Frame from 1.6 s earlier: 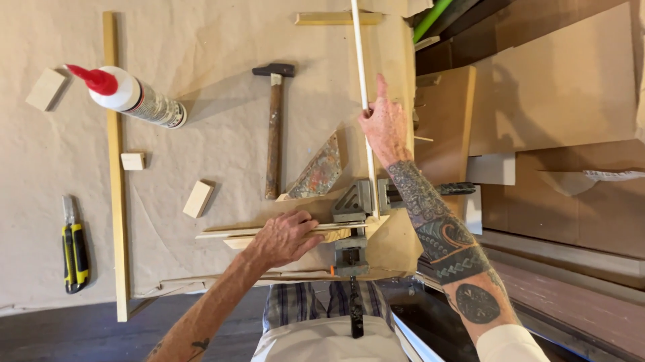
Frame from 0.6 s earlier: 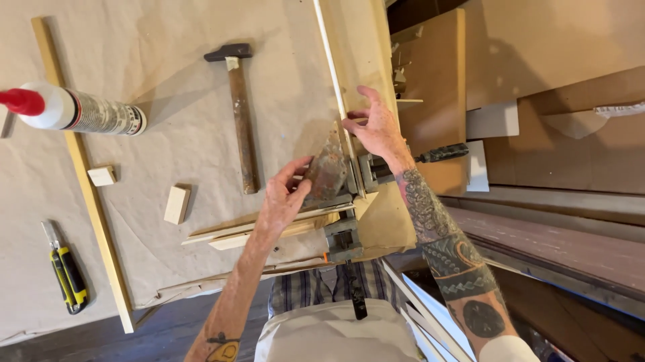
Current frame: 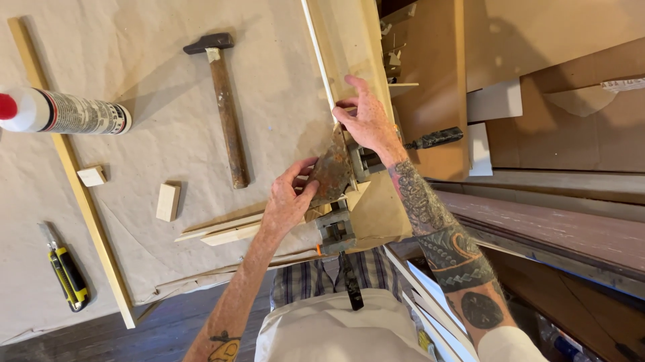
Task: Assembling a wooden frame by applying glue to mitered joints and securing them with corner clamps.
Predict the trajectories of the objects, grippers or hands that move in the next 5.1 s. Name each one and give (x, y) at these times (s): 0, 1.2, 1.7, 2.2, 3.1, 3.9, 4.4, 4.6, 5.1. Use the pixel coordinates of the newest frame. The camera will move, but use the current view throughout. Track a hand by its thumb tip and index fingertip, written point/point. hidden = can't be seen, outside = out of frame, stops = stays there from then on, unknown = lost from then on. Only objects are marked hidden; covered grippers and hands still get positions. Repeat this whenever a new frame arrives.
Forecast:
paint-stained triangular plate: (332, 171) (319, 190) (326, 175) (329, 170) (330, 171) (330, 170) (334, 172) (333, 160) (336, 152)
short thin molding strip: (252, 219) (258, 221) (250, 220) (258, 215) (253, 215) (254, 213) (256, 215) (254, 213) (265, 210)
mitered wooden spacer block: (254, 230) (284, 227) (294, 219) (301, 211) (297, 212) (298, 210) (300, 212) (295, 207) (308, 202)
left hand: (319, 184)/(317, 160) (273, 235)/(281, 225) (312, 225)/(325, 217) (324, 218)/(329, 213) (321, 218)/(327, 214) (320, 217)/(328, 212) (320, 238)/(331, 213) (340, 226)/(345, 195) (347, 221)/(353, 186)
right hand: (334, 110)/(349, 78) (326, 188)/(298, 156) (356, 187)/(365, 158) (346, 298)/(360, 286) (356, 285)/(335, 301) (357, 283)/(339, 287) (328, 285)/(333, 282) (374, 220)/(367, 205) (323, 77)/(331, 60)

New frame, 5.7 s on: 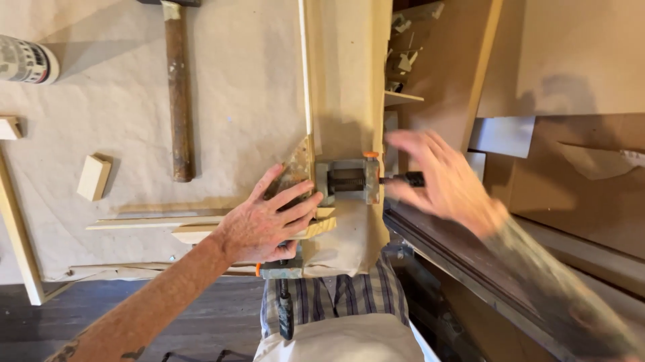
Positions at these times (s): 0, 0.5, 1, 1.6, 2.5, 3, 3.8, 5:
short thin molding strip: (202, 220) (198, 222) (201, 222) (200, 222) (194, 223) (188, 220) (180, 215) hidden
mitered wooden spacer block: (254, 230) (254, 232) (255, 233) (254, 233) (252, 233) (247, 229) (194, 228) (304, 227)
right hand: (380, 180)/(386, 138) (426, 176)/(430, 188) (433, 187)/(429, 170) (436, 188)/(428, 165) (393, 185)/(408, 177) (401, 183)/(408, 172) (388, 187)/(405, 141) (283, 317)/(291, 303)

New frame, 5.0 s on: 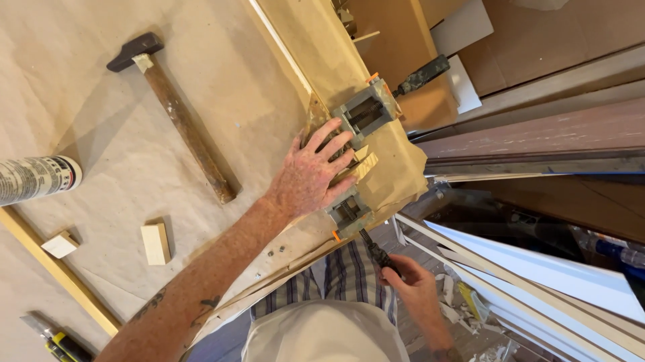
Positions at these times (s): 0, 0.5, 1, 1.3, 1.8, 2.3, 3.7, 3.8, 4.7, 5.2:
paint-stained triangular plate: (314, 119) (325, 146) (325, 146) (325, 146) (325, 146) (325, 146) (325, 146) (325, 146) (325, 146) (331, 131)
short thin molding strip: hidden (272, 215) (277, 211) (280, 209) (283, 208) (274, 213) (256, 221) (256, 221) (255, 224) (254, 226)
mitered wooden spacer block: (358, 169) (309, 204) (317, 207) (314, 208) (312, 211) (309, 205) (295, 210) (295, 210) (317, 199) (269, 228)
left hand: (355, 176)/(348, 157) (274, 177)/(278, 157) (270, 219)/(271, 217) (275, 214)/(282, 208) (276, 217)/(284, 204) (272, 217)/(278, 208) (261, 221)/(265, 212) (262, 221)/(265, 211) (336, 198)/(359, 172) (345, 186)/(360, 171)
right hand: (384, 272)/(382, 259) (322, 214)/(358, 163) (325, 211)/(361, 167) (326, 210)/(359, 169) (327, 208)/(355, 172) (333, 204)/(356, 175) (333, 205)/(353, 176) (333, 205)/(355, 175) (335, 204)/(354, 174) (328, 205)/(354, 177)

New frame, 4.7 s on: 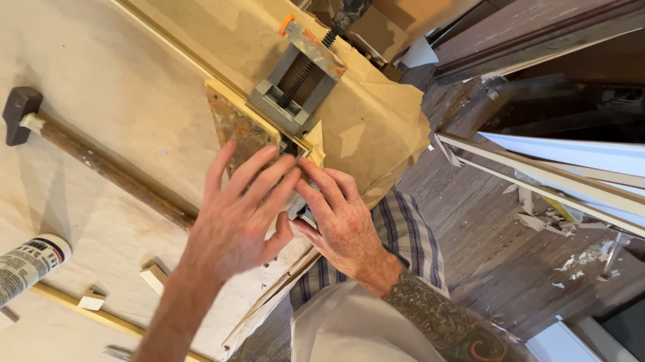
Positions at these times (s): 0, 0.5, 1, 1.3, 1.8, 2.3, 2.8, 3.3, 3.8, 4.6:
paint-stained triangular plate: (238, 131) (243, 133) (240, 137) (239, 135) (237, 133) (235, 134) (237, 134) (238, 148) (258, 155) hidden
short thin molding strip: (225, 249) (209, 265) (206, 264) (203, 264) (203, 263) (201, 265) (200, 268) (279, 174) stops
mitered wooden spacer block: (292, 193) (247, 243) (257, 228) (260, 223) (259, 221) (257, 222) (258, 222) (275, 203) stops
black clamp screw handle: hidden hidden (358, 242) (383, 255) (380, 256) (377, 255) (379, 255) (377, 255) (362, 244) (359, 239)
left hand: (286, 209)/(298, 171) (288, 195)/(297, 172) (284, 200)/(293, 183) (285, 200)/(291, 183) (279, 199)/(285, 184) (278, 199)/(281, 187) (277, 210)/(287, 185) (267, 213)/(266, 199) (254, 129)/(222, 77) (273, 110)/(234, 59)
right hand: (284, 219)/(295, 175) (284, 216)/(294, 180) (325, 245)/(342, 213) (376, 279)/(394, 244) (378, 273)/(388, 248) (391, 254)/(375, 254) (388, 245)/(364, 265) (376, 266)/(371, 247) (343, 249)/(355, 247) (344, 254)/(373, 263)

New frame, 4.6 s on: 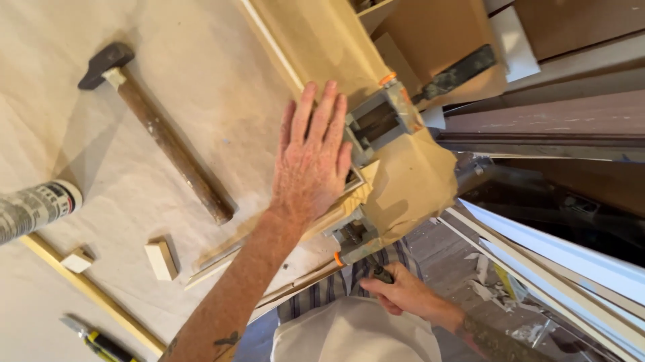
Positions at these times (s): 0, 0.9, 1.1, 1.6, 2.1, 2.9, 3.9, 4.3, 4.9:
black clamp screw handle: (381, 273) (402, 293) (402, 293) (402, 293) (402, 293) (387, 266) (397, 277) (397, 275) (398, 309)
left hand: (355, 144)/(343, 95) (350, 141)/(355, 100) (350, 142)/(356, 100) (349, 140)/(352, 102) (352, 139)/(353, 103) (364, 137)/(352, 93) (425, 260)/(413, 282) (420, 250)/(424, 288) (271, 295)/(264, 293)
right hand: (359, 282)/(386, 297) (387, 229)/(404, 167) (406, 224)/(428, 168) (462, 240)/(492, 213) (441, 256)/(422, 231) (375, 278)/(403, 282) (446, 97)/(485, 80) (441, 94)/(481, 77) (372, 285)/(362, 275)

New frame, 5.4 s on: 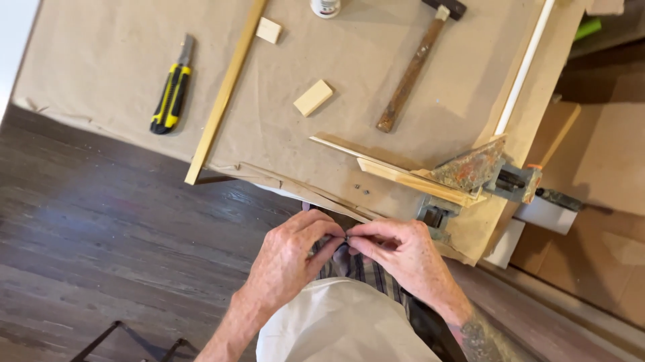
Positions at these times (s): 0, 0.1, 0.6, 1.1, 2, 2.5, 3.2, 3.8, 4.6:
small metal V-nail: (346, 237) (346, 249) (383, 327) outside outside outside outside outside (415, 357)
left hand: (342, 238)/(340, 235) (342, 251)/(340, 248) (375, 326)/(377, 329) outside outside outside outside outside outside
right hand: (350, 245)/(346, 238) (350, 253)/(346, 253) (387, 304)/(388, 316) outside outside outside outside outside (412, 344)/(403, 335)

